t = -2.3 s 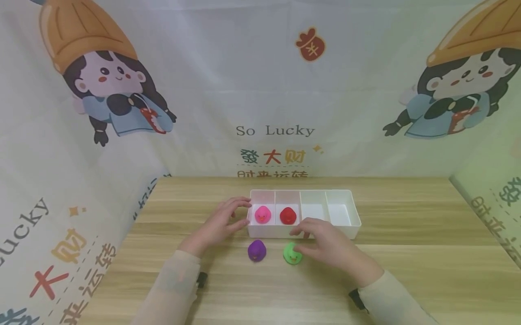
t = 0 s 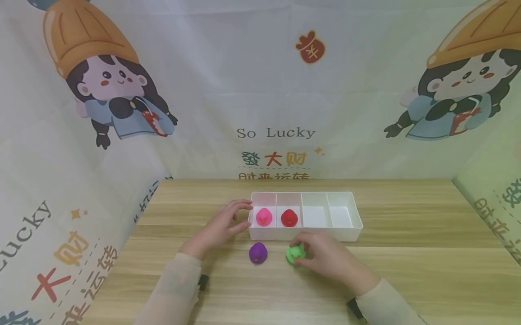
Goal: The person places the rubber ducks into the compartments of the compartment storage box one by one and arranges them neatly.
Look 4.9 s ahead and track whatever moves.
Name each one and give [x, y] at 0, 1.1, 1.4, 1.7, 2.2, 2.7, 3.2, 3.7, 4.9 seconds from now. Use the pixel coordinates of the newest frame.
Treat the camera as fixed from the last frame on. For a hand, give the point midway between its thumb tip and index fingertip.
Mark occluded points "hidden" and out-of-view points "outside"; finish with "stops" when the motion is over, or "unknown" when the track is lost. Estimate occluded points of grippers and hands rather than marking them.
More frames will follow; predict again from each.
green rubber duck: [296, 254] [301, 243] [302, 238] [304, 234] [308, 227] [312, 220] [315, 214] stops
right hand: [284, 248] [290, 239] [292, 234] [294, 231] [297, 223] [301, 217] [303, 211] stops

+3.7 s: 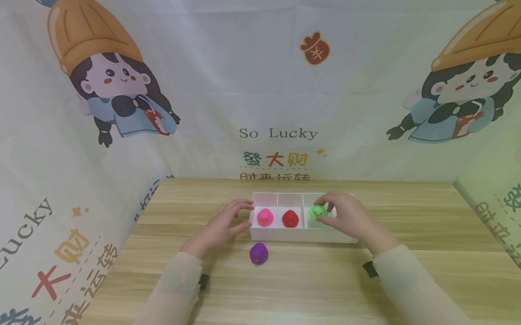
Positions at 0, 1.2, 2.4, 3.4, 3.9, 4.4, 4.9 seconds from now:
right hand: [306, 210] [303, 212] [303, 214] [302, 212] [299, 211] [291, 213] [281, 221]

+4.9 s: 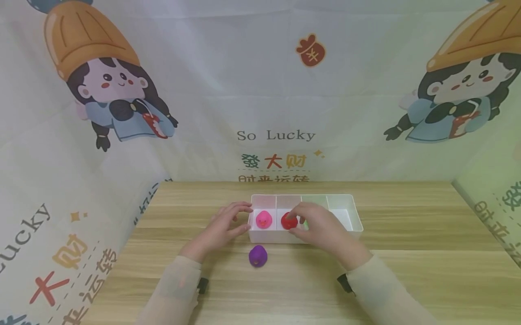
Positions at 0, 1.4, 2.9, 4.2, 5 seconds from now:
purple rubber duck: [258, 256] [258, 256] [263, 254] [285, 244] [298, 239]
right hand: [280, 223] [253, 248] [253, 248] [276, 239] [287, 234]

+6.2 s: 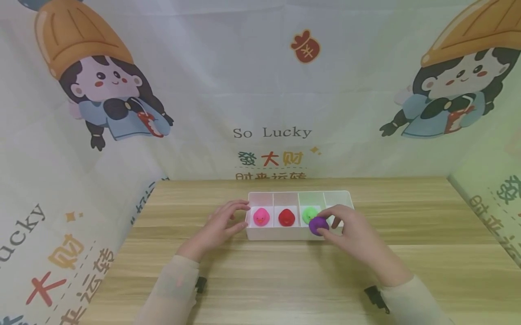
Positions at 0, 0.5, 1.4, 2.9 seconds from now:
purple rubber duck: [318, 226] [328, 220] [339, 213] [337, 216]
right hand: [308, 222] [316, 217] [326, 209] [324, 211]

